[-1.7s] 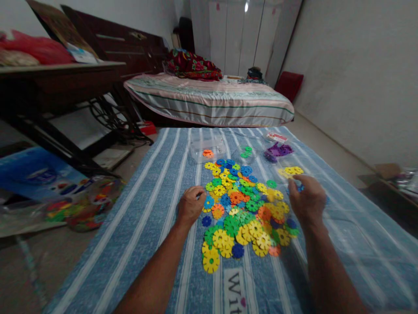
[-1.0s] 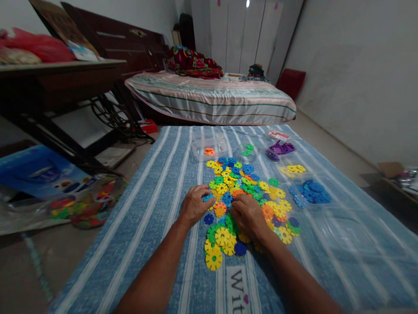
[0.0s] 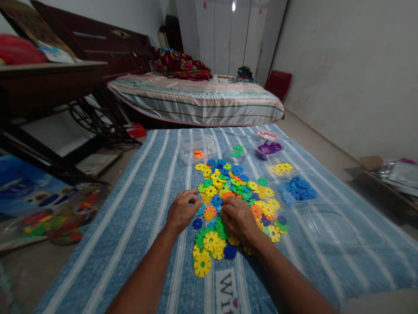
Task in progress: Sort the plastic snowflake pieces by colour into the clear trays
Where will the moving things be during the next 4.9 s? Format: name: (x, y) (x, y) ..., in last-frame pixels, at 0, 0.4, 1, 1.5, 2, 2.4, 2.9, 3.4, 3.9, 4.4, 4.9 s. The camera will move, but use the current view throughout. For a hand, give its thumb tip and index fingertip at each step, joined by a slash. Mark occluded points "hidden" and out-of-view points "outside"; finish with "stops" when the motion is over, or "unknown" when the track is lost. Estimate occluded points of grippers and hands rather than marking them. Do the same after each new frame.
light blue snowflake piece: hidden hidden hidden (295, 181) (289, 180) (283, 179) (209, 214) stops
right hand: (221, 213)/(222, 216) (221, 211)/(221, 216) (287, 180)/(288, 185) (302, 188)/(303, 188) (300, 184)/(300, 185) (290, 176)/(290, 182) (243, 195)/(242, 200) (302, 188)/(302, 192) (297, 195)/(301, 194) (297, 187)/(299, 186) (305, 190)/(300, 187)

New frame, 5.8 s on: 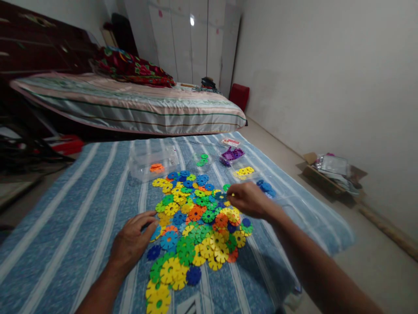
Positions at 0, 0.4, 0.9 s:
large light blue snowflake piece: (194, 233) (143, 271) (143, 271)
right hand: (230, 198)/(229, 203) (207, 226)/(207, 232) (204, 245)/(202, 245)

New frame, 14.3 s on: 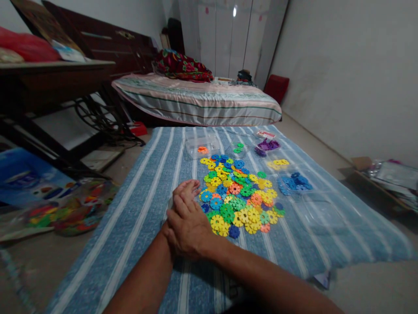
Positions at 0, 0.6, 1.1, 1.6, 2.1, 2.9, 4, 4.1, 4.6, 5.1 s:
yellow snowflake piece: hidden (254, 218) (256, 198) (264, 180) hidden hidden hidden hidden hidden hidden
yellow snowflake piece: hidden hidden hidden hidden (250, 222) (254, 188) hidden hidden hidden hidden
yellow snowflake piece: hidden hidden hidden hidden hidden hidden (256, 223) (256, 223) (256, 221) (268, 176)
right hand: (163, 233)/(167, 215) (253, 219)/(253, 215) (259, 196)/(261, 205) (266, 178)/(265, 183) (245, 228)/(246, 214) (255, 188)/(255, 192) (254, 230)/(253, 217) (253, 229)/(253, 217) (255, 224)/(254, 220) (270, 175)/(268, 179)

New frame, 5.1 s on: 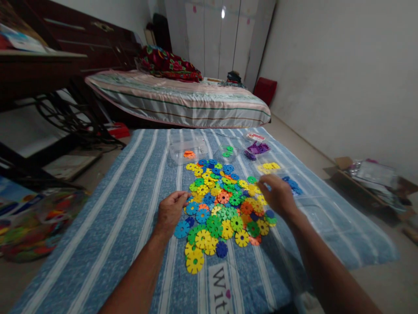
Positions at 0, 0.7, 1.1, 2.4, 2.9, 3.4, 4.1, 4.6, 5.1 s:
yellow snowflake piece: hidden hidden hidden (227, 230) (226, 229) (274, 162) hidden hidden hidden
right hand: (261, 183)/(259, 187) (241, 205)/(241, 206) (239, 219)/(237, 217) (226, 232)/(226, 221) (226, 231)/(228, 227) (269, 163)/(267, 163) (254, 213)/(251, 218) (251, 216)/(247, 219) (250, 216)/(248, 219)

